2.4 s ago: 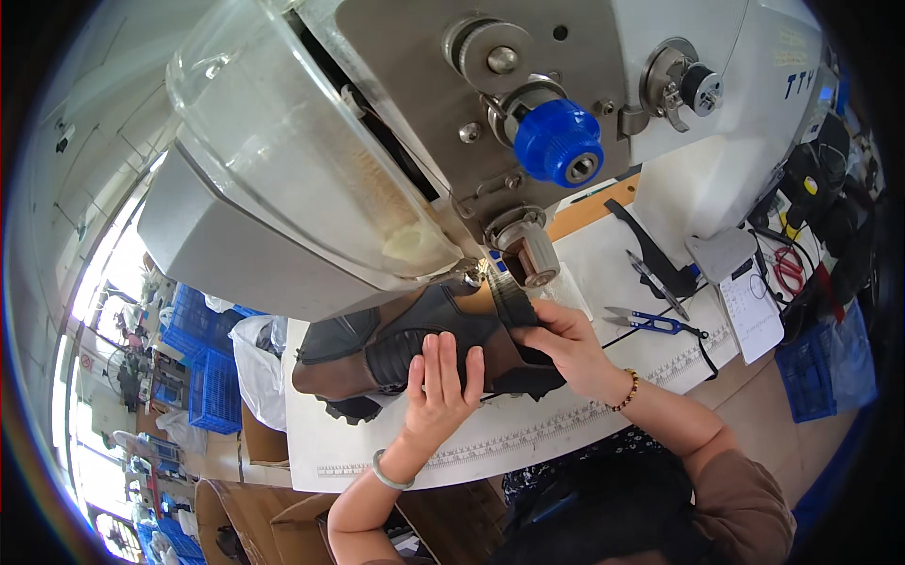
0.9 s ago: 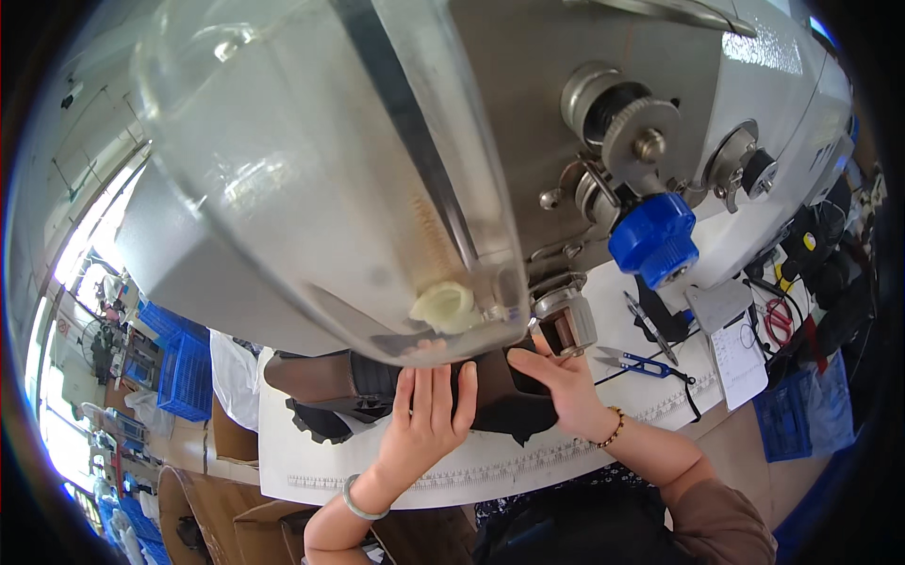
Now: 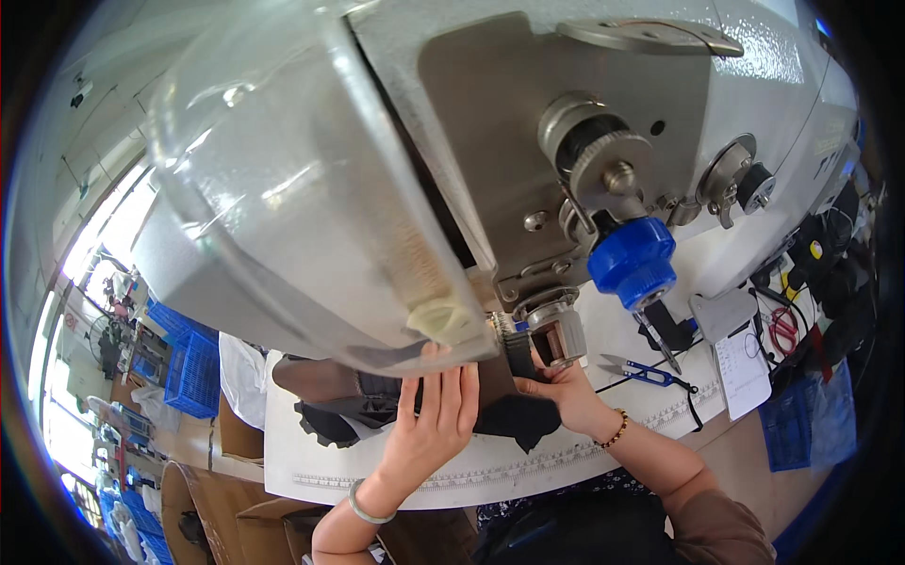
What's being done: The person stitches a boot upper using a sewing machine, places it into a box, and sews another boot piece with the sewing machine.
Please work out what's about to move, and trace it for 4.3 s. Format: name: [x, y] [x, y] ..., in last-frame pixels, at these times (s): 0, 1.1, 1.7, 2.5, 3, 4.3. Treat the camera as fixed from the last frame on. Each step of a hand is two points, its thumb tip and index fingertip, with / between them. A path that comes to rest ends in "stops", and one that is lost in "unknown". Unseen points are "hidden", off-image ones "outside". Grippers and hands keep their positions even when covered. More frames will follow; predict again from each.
black and brown boot upper: [389, 393] [387, 380] [480, 398] [387, 381] [394, 374] [365, 386]
left hand: [452, 397]/[456, 370] [456, 384]/[458, 349] [450, 382]/[448, 355] [455, 386]/[451, 345] [465, 387]/[473, 347] [440, 408]/[463, 375]
right hand: [510, 383]/[496, 364] [517, 375]/[499, 369] [518, 373]/[502, 362] [519, 366]/[500, 360] [515, 379]/[497, 355] [536, 367]/[507, 361]

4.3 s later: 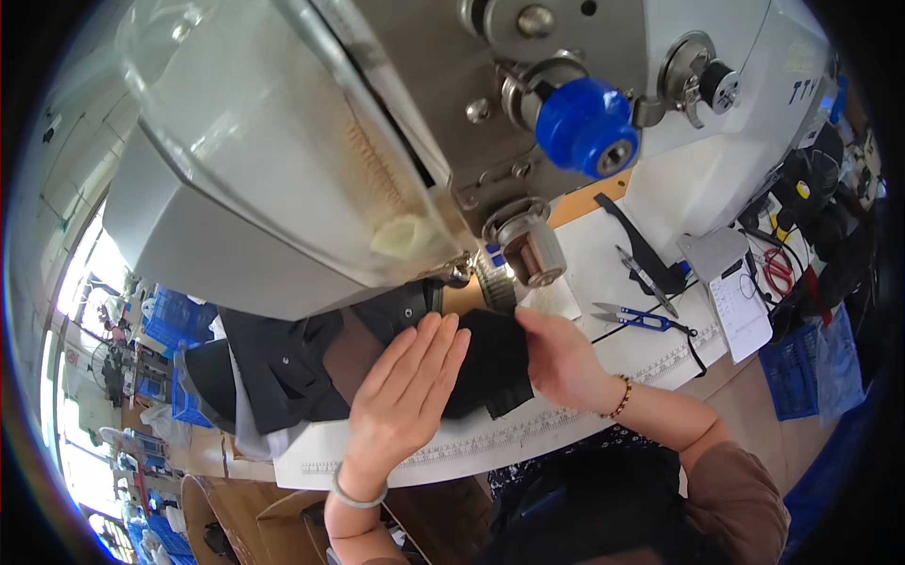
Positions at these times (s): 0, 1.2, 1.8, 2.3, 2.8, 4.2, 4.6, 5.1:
black and brown boot upper: [353, 356] [375, 368] [370, 359] [378, 357] [379, 360] [470, 361] [451, 356] [438, 327]
left hand: [431, 370]/[451, 333] [444, 381]/[476, 329] [441, 370]/[474, 322] [469, 357]/[490, 328] [481, 354]/[492, 325] [437, 334]/[475, 305] [437, 331]/[467, 308] [424, 349]/[441, 336]
right hand: [526, 318]/[495, 314] [518, 334]/[524, 347] [518, 328]/[513, 335] [518, 361]/[497, 335] [522, 323]/[547, 348] [511, 231]/[507, 246] [516, 227]/[512, 237] [514, 232]/[508, 229]

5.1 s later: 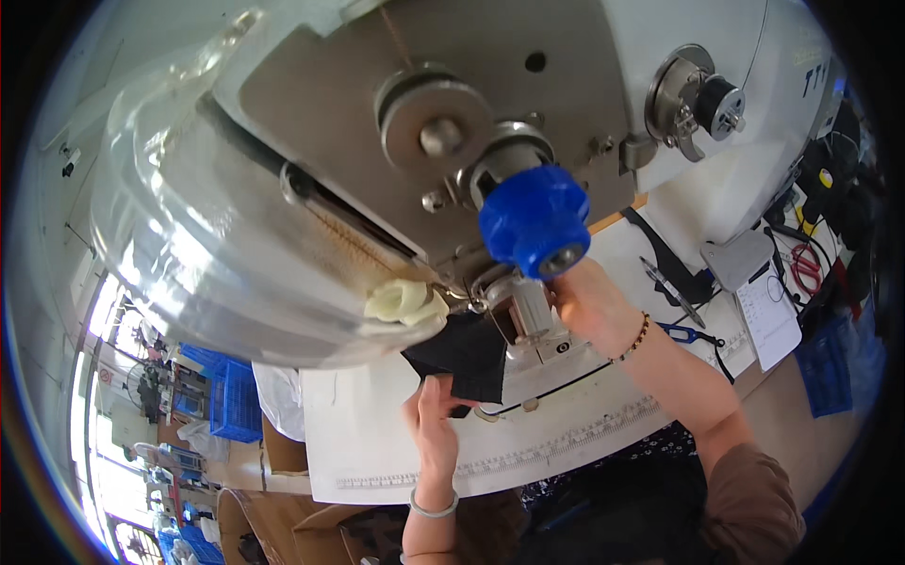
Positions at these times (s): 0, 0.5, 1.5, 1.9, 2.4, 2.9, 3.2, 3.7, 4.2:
black and brown boot upper: [460, 353] [442, 343] [461, 351] [459, 350] [409, 352] [386, 382] [399, 408] [389, 402] [393, 385]
left hand: [447, 375]/[463, 362] [472, 335]/[486, 340] [463, 319]/[476, 325] [406, 323]/[456, 304] [442, 335]/[470, 318] [444, 350]/[481, 336] [463, 357]/[511, 342] [487, 409]/[479, 369] [458, 387]/[475, 354]
right hand: [533, 254]/[527, 251] [536, 260]/[530, 257] [536, 252]/[524, 250] [522, 259]/[518, 252] [553, 293]/[553, 304] [502, 361]/[500, 364] [521, 343]/[514, 355] [510, 344]/[509, 360] [511, 359]/[499, 359]

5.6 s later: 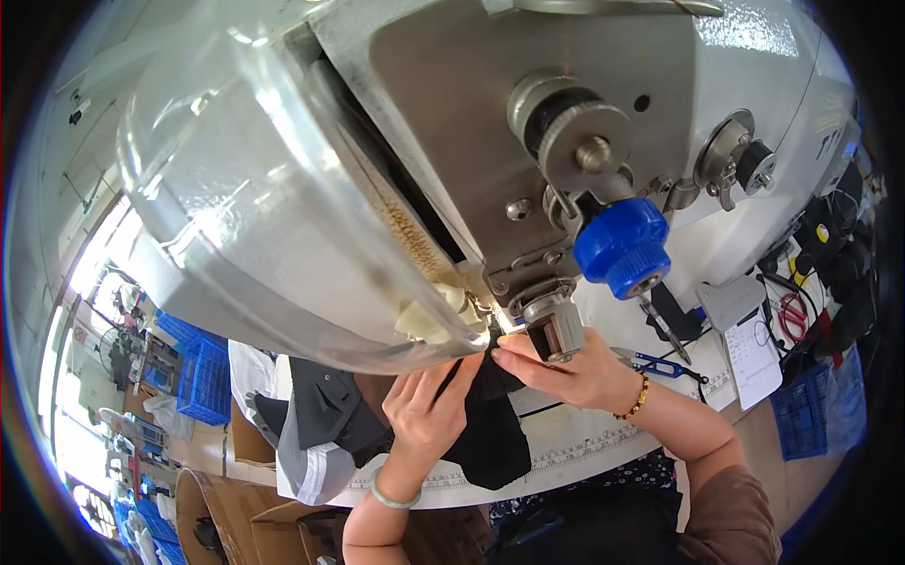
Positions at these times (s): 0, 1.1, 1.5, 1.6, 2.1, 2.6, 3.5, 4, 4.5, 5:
black and brown boot upper: [371, 403] [401, 415] [397, 421] [409, 428] [452, 449] [467, 462] [475, 461] [469, 445] [458, 429] [468, 440]
left hand: [456, 373]/[473, 350] [497, 540]/[507, 474] [440, 364]/[431, 312] [464, 368]/[452, 309] [482, 369]/[440, 314] [489, 400]/[433, 306] [493, 402]/[456, 314] [483, 378]/[439, 309] [477, 353]/[462, 327] [473, 412]/[416, 318]
right hand: [519, 371]/[505, 360] [526, 396]/[520, 375] [460, 371]/[450, 392] [469, 375]/[463, 397] [500, 382]/[495, 398] [528, 398]/[508, 399] [518, 415]/[528, 415] [512, 394]/[524, 395] [500, 366]/[514, 371] [516, 370]/[506, 374]

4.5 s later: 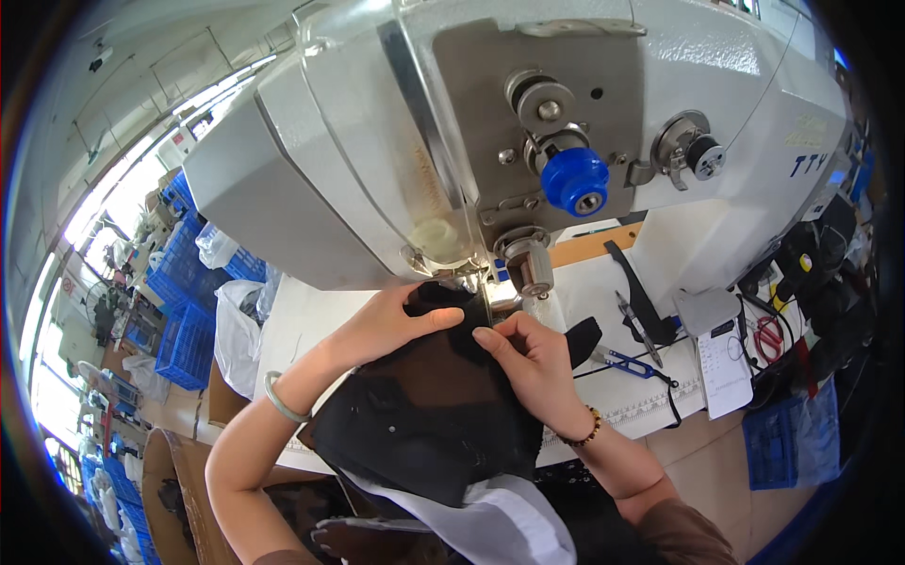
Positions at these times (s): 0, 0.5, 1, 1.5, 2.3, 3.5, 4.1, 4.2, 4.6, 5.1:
black and brown boot upper: [436, 393] [444, 405] [436, 404] [435, 388] [441, 377] [537, 358] [529, 353] [527, 350] [520, 355] [490, 357]
left hand: [461, 320]/[450, 300] [452, 376]/[408, 286] [450, 374]/[417, 283] [449, 348]/[423, 286] [449, 328]/[427, 290] [626, 499]/[657, 378] [619, 490]/[657, 383] [607, 493]/[645, 387] [548, 507]/[598, 421] [417, 496]/[498, 442]
right hand: [481, 335]/[493, 344] [495, 341]/[486, 346] [489, 341]/[491, 347] [483, 318]/[492, 327] [506, 347]/[517, 344] [525, 281]/[525, 272] [531, 294]/[532, 287] [531, 293]/[531, 288] [528, 292]/[531, 291] [520, 291]/[536, 295]

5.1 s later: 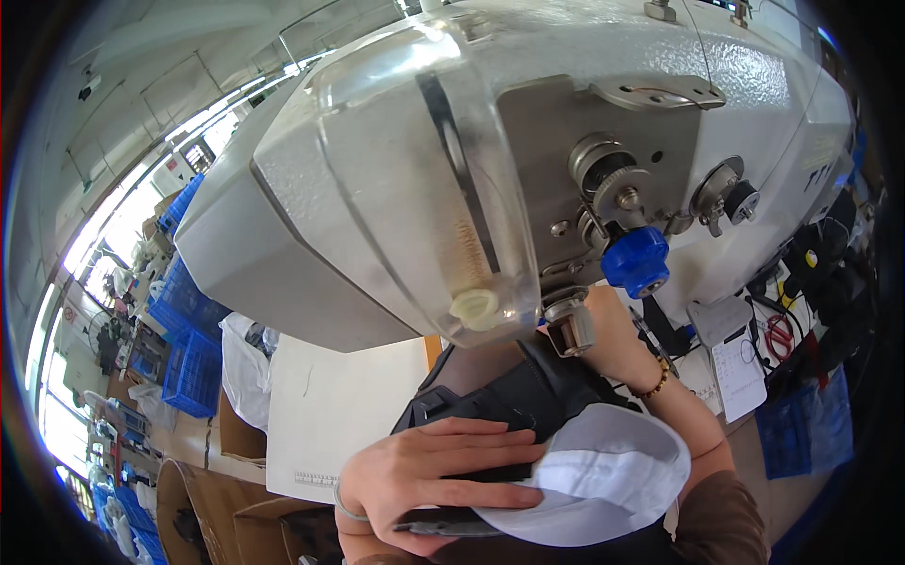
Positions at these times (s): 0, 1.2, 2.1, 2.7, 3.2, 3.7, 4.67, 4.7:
black and brown boot upper: [516, 395] [512, 410] [497, 452] [502, 438] [498, 479] [501, 445] [487, 434] [486, 435]
left hand: [456, 538]/[533, 483] [459, 531]/[516, 492] [489, 561]/[509, 547] [488, 497]/[512, 471] [457, 499]/[477, 465] [462, 472]/[488, 461] [445, 472]/[471, 459] [443, 470]/[470, 458]
right hand: [539, 322]/[555, 324] [653, 430]/[628, 428] [516, 394]/[537, 383] [523, 392]/[539, 391] [462, 409]/[458, 390] [531, 342]/[570, 363] [536, 334]/[553, 342] [536, 334]/[553, 341]

